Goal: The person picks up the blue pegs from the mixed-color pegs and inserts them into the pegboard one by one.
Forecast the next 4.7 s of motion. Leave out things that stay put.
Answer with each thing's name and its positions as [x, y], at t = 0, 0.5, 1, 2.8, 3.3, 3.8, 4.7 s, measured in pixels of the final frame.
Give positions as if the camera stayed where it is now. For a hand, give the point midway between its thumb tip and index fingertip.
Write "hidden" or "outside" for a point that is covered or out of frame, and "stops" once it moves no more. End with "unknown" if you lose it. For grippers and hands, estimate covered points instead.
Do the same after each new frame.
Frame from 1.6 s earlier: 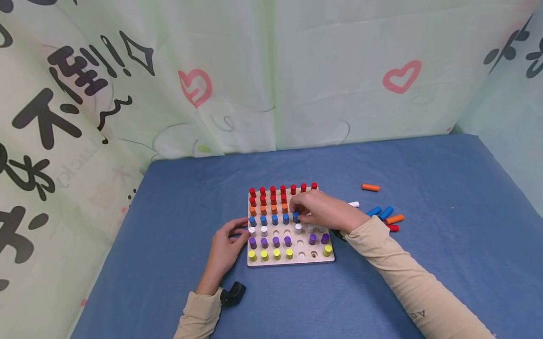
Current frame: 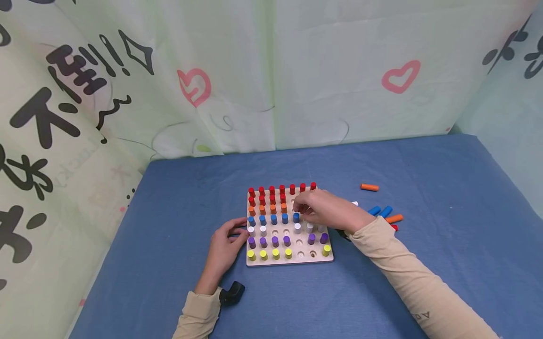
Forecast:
right hand: [304, 215] [311, 213] [323, 213] [370, 211] [371, 212] [371, 213] [366, 208]

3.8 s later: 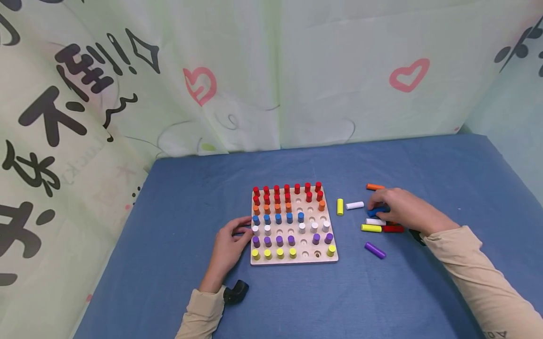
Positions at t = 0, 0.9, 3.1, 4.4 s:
blue peg: [376, 212] [370, 208] [342, 208] [326, 210]
right hand: [376, 214] [372, 209] [346, 211] [329, 214]

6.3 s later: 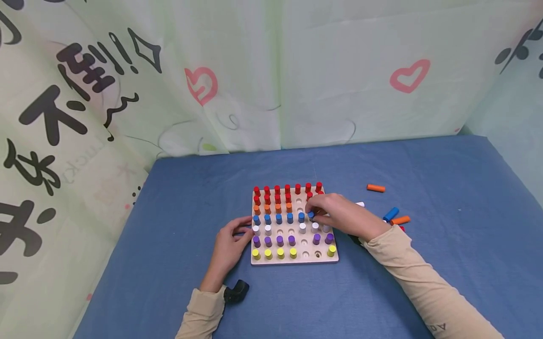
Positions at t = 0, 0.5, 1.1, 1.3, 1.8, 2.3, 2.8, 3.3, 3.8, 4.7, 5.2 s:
right hand: [315, 217] [315, 217] [318, 217] [319, 215] [331, 214] [344, 212] [358, 213] [369, 215] [379, 215] [390, 215] [392, 215]

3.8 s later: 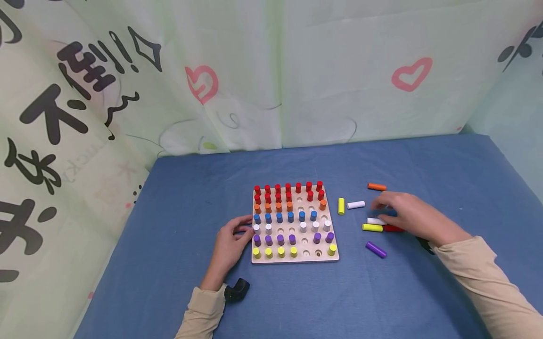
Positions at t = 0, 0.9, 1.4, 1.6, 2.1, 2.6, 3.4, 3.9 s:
blue peg: [393, 212] [393, 212] [393, 212] [392, 212] [387, 211] [379, 209] [363, 206] [353, 207]
right hand: [380, 215] [391, 215] [393, 214] [393, 215] [390, 211] [382, 210] [367, 208] [358, 210]

